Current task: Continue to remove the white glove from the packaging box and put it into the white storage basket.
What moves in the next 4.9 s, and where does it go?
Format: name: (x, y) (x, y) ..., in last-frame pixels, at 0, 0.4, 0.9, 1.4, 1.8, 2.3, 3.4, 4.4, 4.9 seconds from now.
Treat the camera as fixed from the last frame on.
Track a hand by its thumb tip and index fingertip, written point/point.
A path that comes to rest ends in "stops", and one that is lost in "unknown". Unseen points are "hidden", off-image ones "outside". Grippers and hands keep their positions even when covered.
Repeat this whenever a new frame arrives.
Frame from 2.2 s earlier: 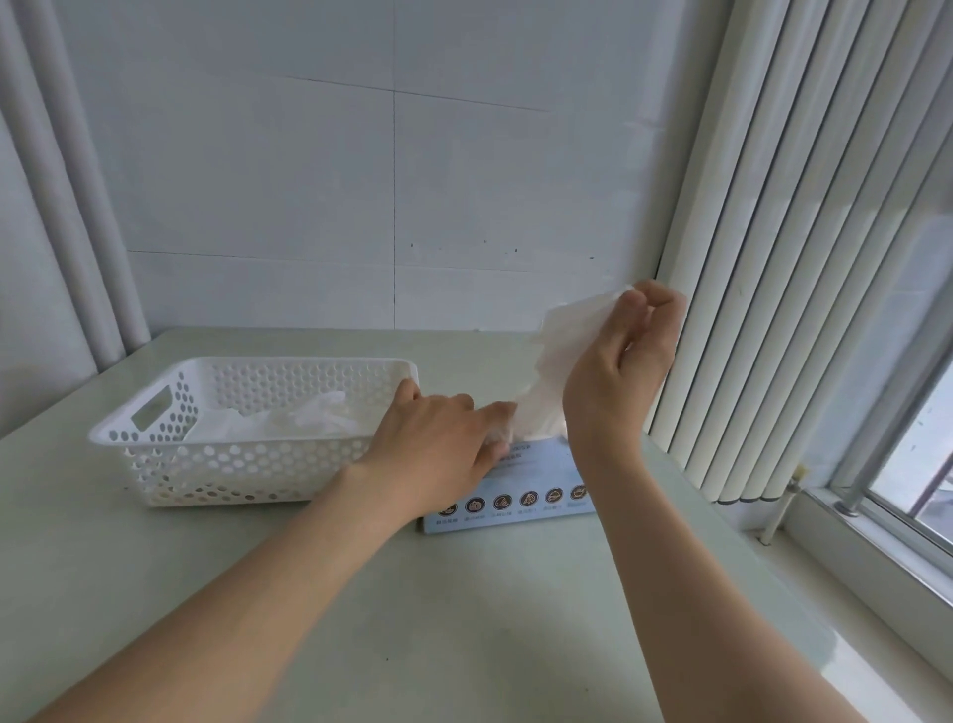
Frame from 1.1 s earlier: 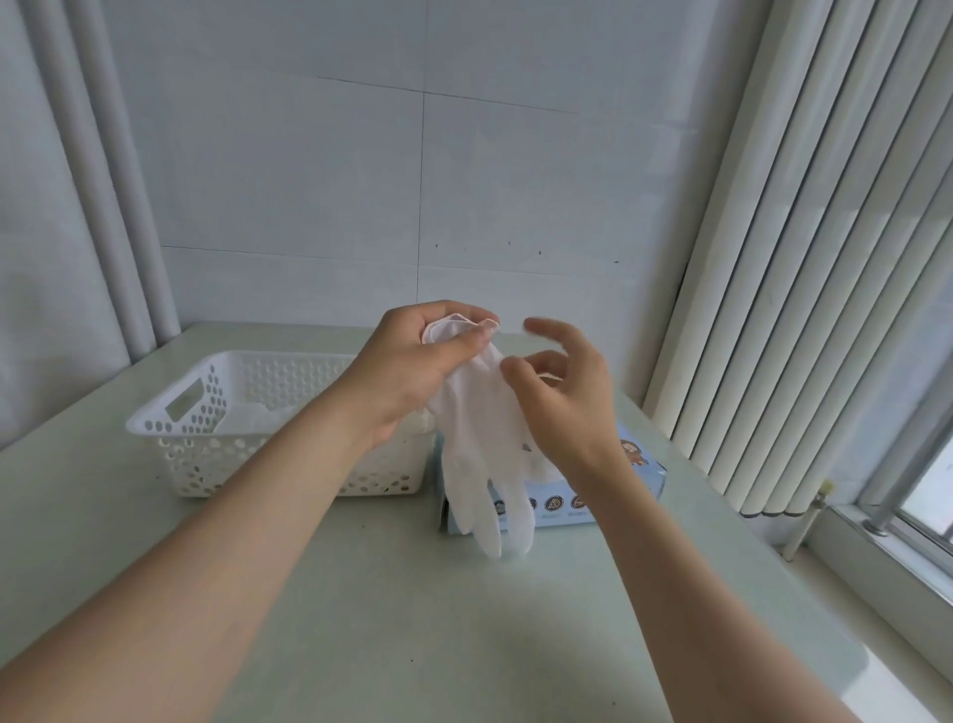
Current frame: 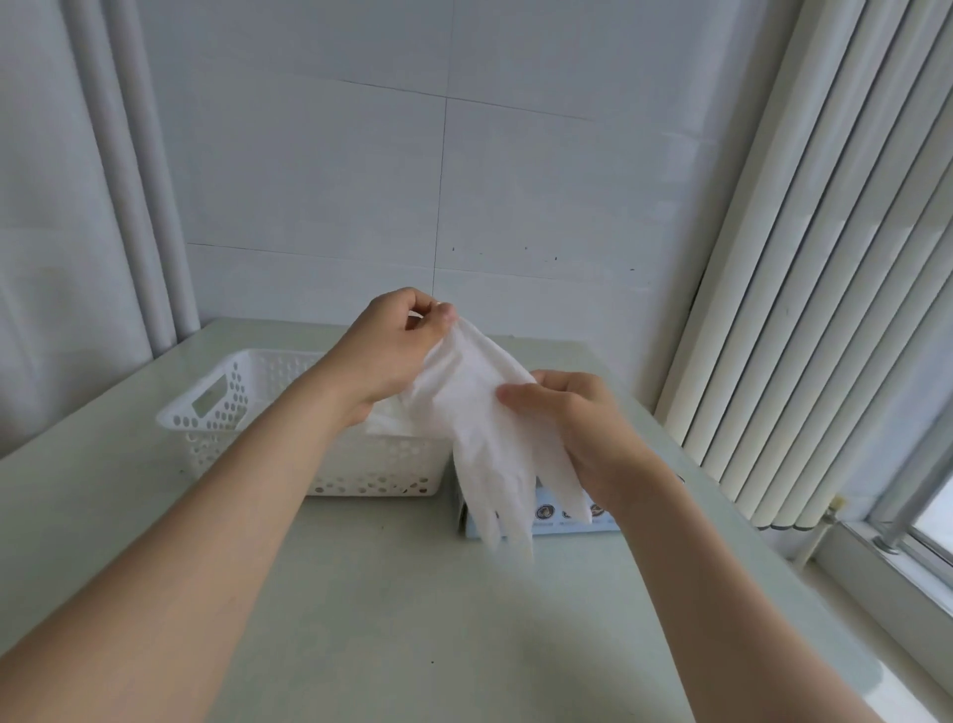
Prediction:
white disposable glove: (479, 417) (415, 376) (337, 386) (318, 408) (355, 414) stops
white disposable glove: hidden hidden (581, 426) (581, 426) (581, 426) (581, 426) (574, 424) (588, 401) (609, 399)
left hand: (448, 302)/(448, 322) (361, 295)/(356, 309) (267, 340)/(254, 329) (239, 381)/(278, 379) (350, 428)/(349, 409) (349, 381)/(364, 387) (528, 455)/(543, 426) (549, 437)/(541, 391) (544, 439)/(569, 398)
right hand: (504, 397)/(504, 409) (467, 349)/(468, 348) (384, 365)/(391, 357) (384, 398)/(398, 366) (407, 434)/(362, 394) (377, 420)/(363, 373) (562, 409)/(556, 408) (662, 373)/(637, 385) (686, 395)/(667, 406)

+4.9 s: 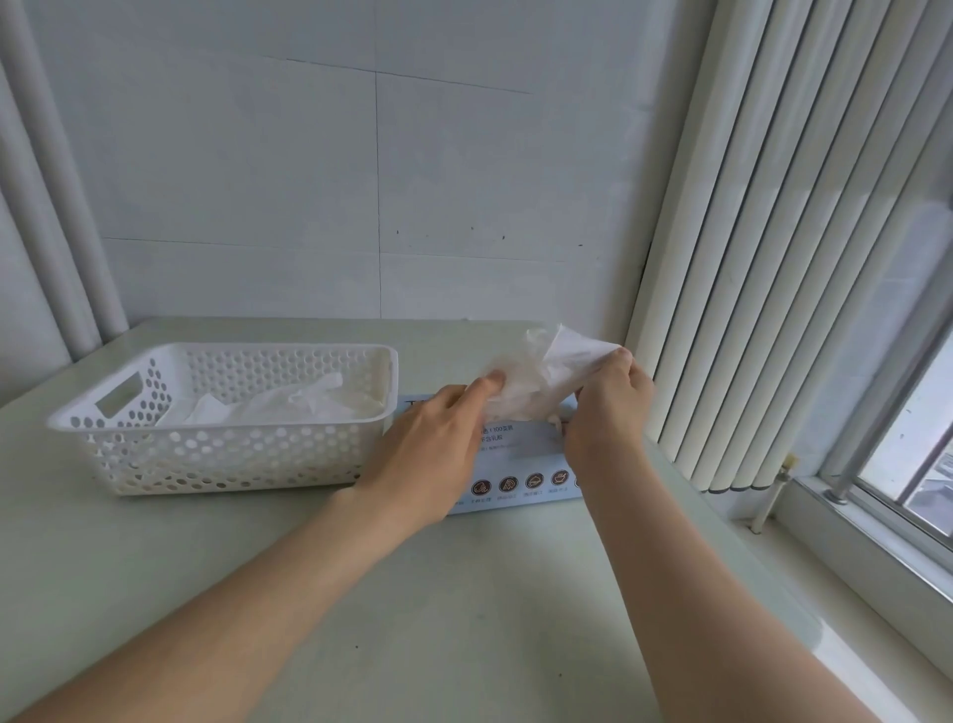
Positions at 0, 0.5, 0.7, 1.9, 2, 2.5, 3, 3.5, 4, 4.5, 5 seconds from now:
white disposable glove: (548, 370) (561, 369) (566, 355) (478, 299) (479, 303) (450, 310) (316, 295) (286, 331) (281, 325) (249, 314) (263, 314)
left hand: (477, 413)/(500, 369) (476, 412)/(489, 403) (475, 412)/(479, 420) (427, 250)/(434, 268) (420, 254)/(428, 265) (423, 261)/(414, 270) (329, 281)/(298, 248) (279, 289)/(293, 309) (227, 243)/(250, 264) (201, 218)/(186, 269) (235, 230)/(238, 258)
right hand: (619, 359)/(600, 371) (677, 330)/(658, 329) (674, 307)/(654, 310) (476, 360)/(505, 379) (487, 359)/(499, 365) (440, 337)/(449, 306) (357, 274)/(350, 282) (342, 330)/(310, 295) (307, 334)/(324, 314) (342, 293)/(327, 308) (327, 319)/(330, 345)

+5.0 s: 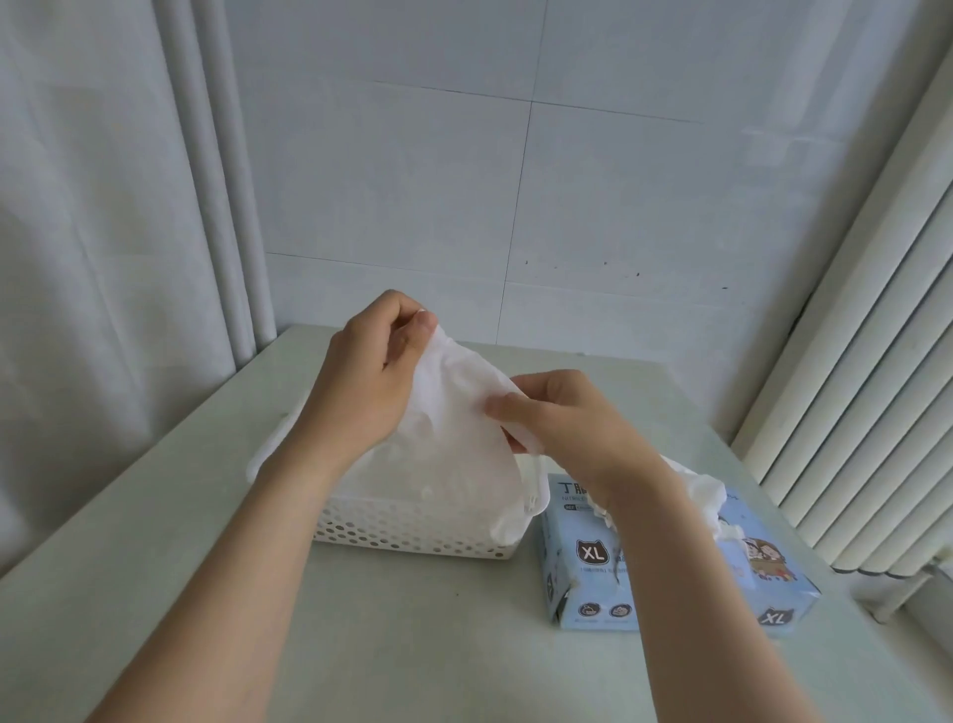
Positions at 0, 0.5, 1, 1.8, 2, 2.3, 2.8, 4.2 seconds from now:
white disposable glove: (459, 425) (453, 420) (400, 464) (400, 464) (400, 464) (400, 464) (400, 464) hidden
white disposable glove: (700, 495) (700, 495) (700, 495) (700, 495) (700, 495) (629, 490) (684, 485) (502, 435)
left hand: (425, 315)/(421, 339) (391, 338)/(397, 364) (319, 425)/(318, 391) (501, 416)/(517, 413) (640, 533)/(587, 467) (635, 604)/(599, 507) (644, 602)/(637, 448) (472, 329)/(444, 376)
right hand: (497, 407)/(495, 431) (494, 376)/(498, 392) (446, 426)/(457, 407) (588, 415)/(562, 409) (660, 460)/(649, 449) (625, 474)/(623, 473) (698, 439)/(690, 439) (525, 362)/(493, 387)

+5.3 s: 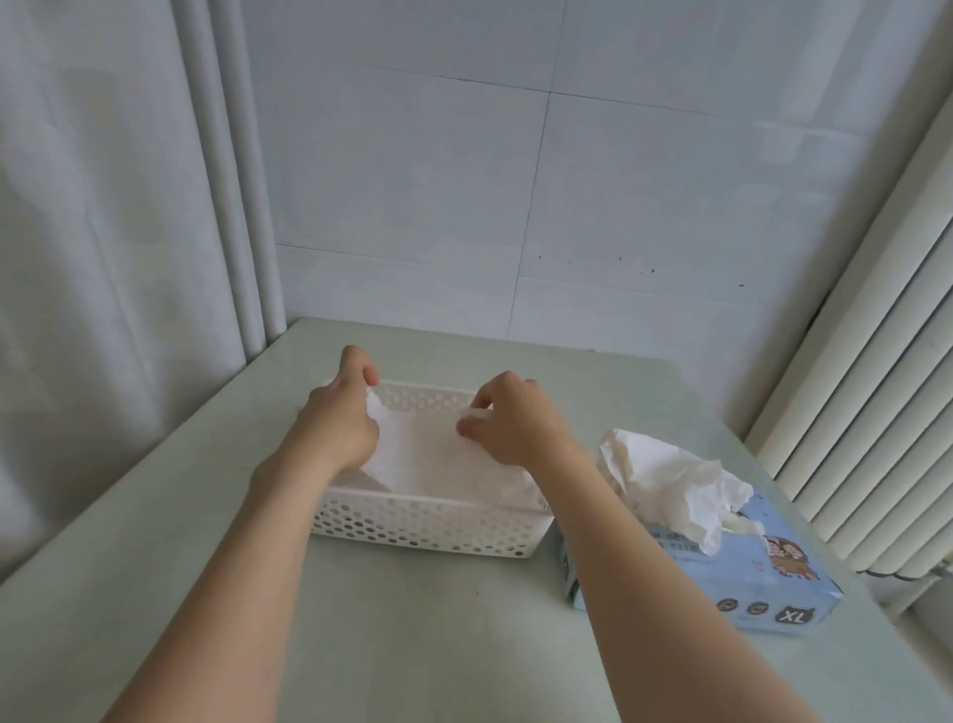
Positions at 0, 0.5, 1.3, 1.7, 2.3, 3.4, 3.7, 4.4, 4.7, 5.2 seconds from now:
white disposable glove: (432, 452) (445, 460) (470, 474) (470, 474) (470, 474) (470, 474) (470, 474) (470, 474) (470, 474) hidden
white disposable glove: (673, 486) (673, 486) (673, 486) (686, 490) (746, 489) (827, 495) (790, 498) (730, 459) (604, 436) (542, 402)
left hand: (345, 419)/(368, 387) (420, 431)/(432, 445) (627, 482)/(640, 459) (643, 518)/(650, 448) (654, 517)/(656, 428) (719, 585)/(674, 513) (702, 555)/(653, 504) (627, 375)/(634, 387) (554, 344)/(549, 353) (469, 325)/(478, 323)
right hand: (465, 419)/(479, 419) (466, 486)/(481, 454) (668, 450)/(684, 440) (671, 457)/(662, 459) (752, 435)/(773, 430) (861, 434)/(855, 419) (788, 449)/(797, 424) (686, 392)/(675, 372) (578, 360)/(557, 353) (562, 375)/(571, 399)

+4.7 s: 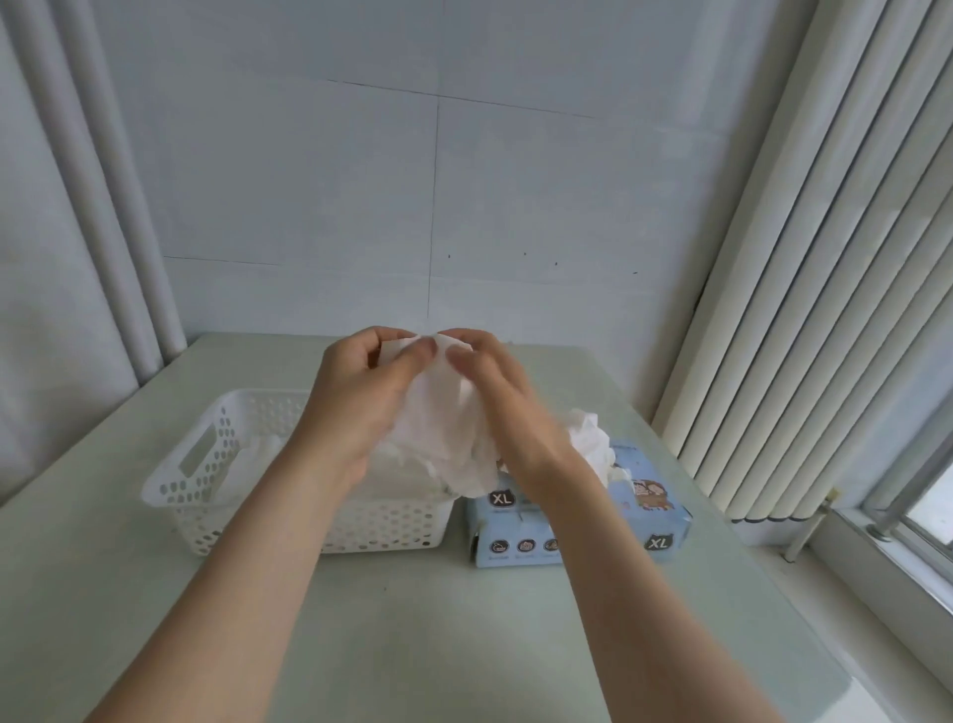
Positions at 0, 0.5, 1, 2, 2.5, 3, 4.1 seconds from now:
white disposable glove: (439, 417) (396, 395) (394, 399) (332, 458) (314, 459) stops
white disposable glove: (588, 443) (588, 443) (588, 443) (588, 443) (588, 443) (542, 464) (533, 347)
left hand: (431, 338)/(430, 347) (352, 326)/(362, 324) (317, 308)/(327, 323) (323, 442)/(325, 441) (412, 407)/(424, 409) (523, 463)/(524, 430) (456, 421)/(504, 424)
right hand: (453, 351)/(437, 347) (447, 367)/(459, 390) (439, 377)/(443, 387) (380, 457)/(375, 444) (474, 379)/(463, 374) (551, 418)/(546, 426) (569, 363)/(556, 299)

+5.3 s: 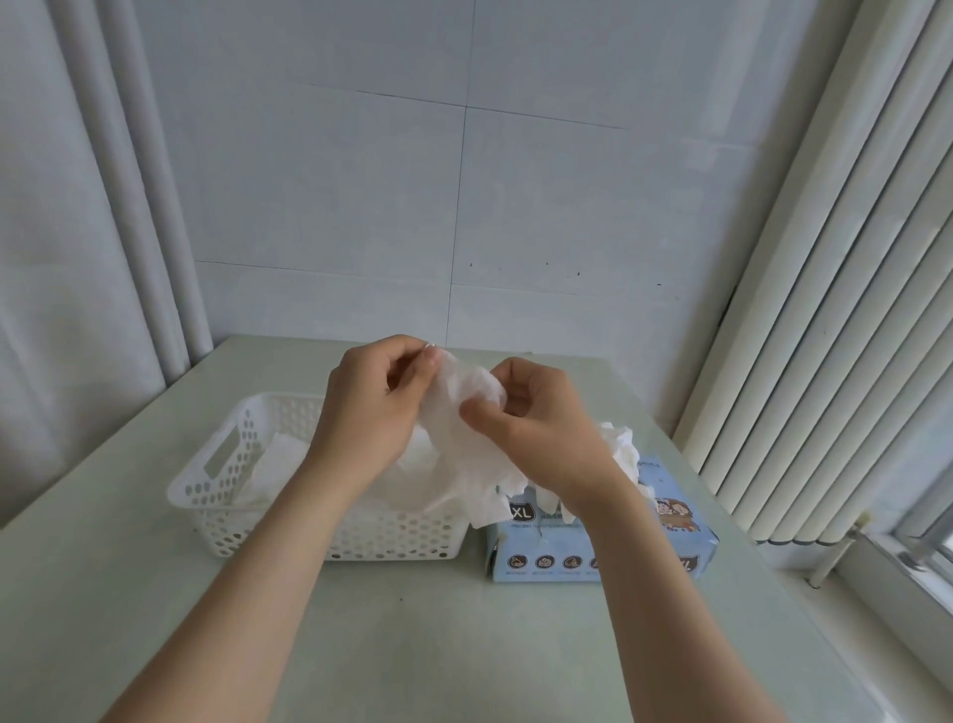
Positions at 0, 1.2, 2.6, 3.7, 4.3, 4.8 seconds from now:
white disposable glove: (465, 432) (428, 423) (372, 464) (344, 470) stops
white disposable glove: (619, 452) (619, 452) (619, 452) (568, 453) (600, 385) (509, 421)
left hand: (434, 347)/(445, 364) (380, 338)/(385, 380) (355, 478)/(354, 460) (550, 503)/(543, 436) (553, 517)/(551, 463) (464, 425)/(499, 406)
right hand: (470, 407)/(482, 409) (463, 381)/(477, 390) (409, 505)/(396, 456) (585, 387)/(572, 405) (681, 306)/(649, 331) (552, 356)/(540, 389)

